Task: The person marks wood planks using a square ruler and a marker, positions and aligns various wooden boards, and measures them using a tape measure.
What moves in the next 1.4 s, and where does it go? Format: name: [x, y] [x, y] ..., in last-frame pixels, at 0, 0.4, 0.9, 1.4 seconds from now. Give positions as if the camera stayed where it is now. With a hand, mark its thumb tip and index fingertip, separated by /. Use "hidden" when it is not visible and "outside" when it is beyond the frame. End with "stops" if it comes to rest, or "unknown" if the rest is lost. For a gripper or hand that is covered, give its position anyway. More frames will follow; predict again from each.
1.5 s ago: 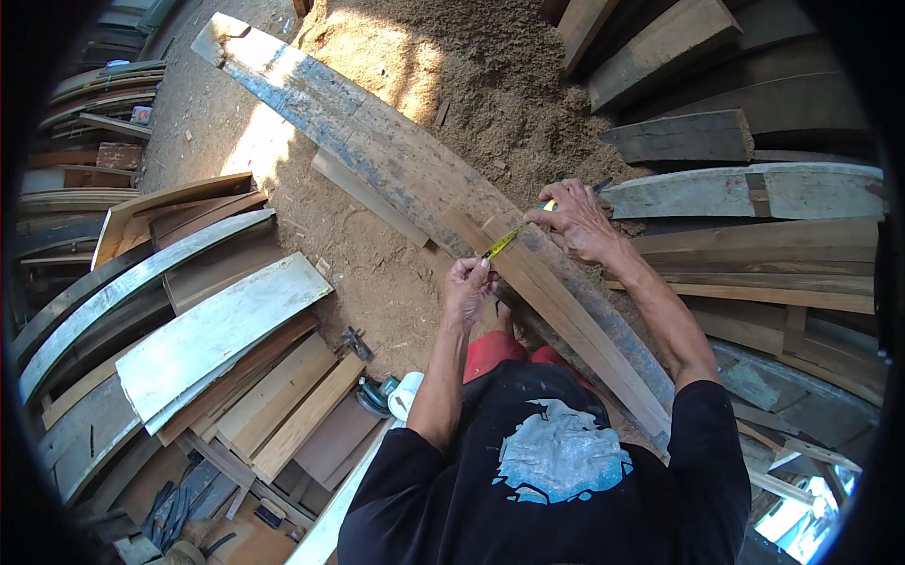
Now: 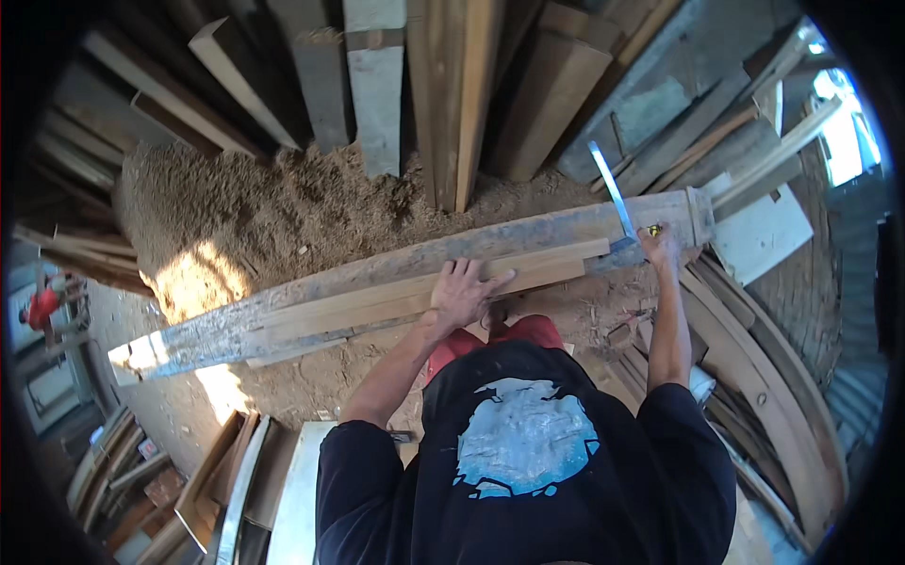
yellow and black tape measure: [653, 230] [656, 248] stops
metal square ruler with dark handle: [618, 205] [618, 205] [618, 205] [613, 224]
left hand: [489, 301]/[517, 276] [474, 302]/[507, 278] stops
right hand: [640, 231]/[662, 224] [643, 241]/[661, 251] [619, 244]/[638, 253] [620, 246]/[620, 250]

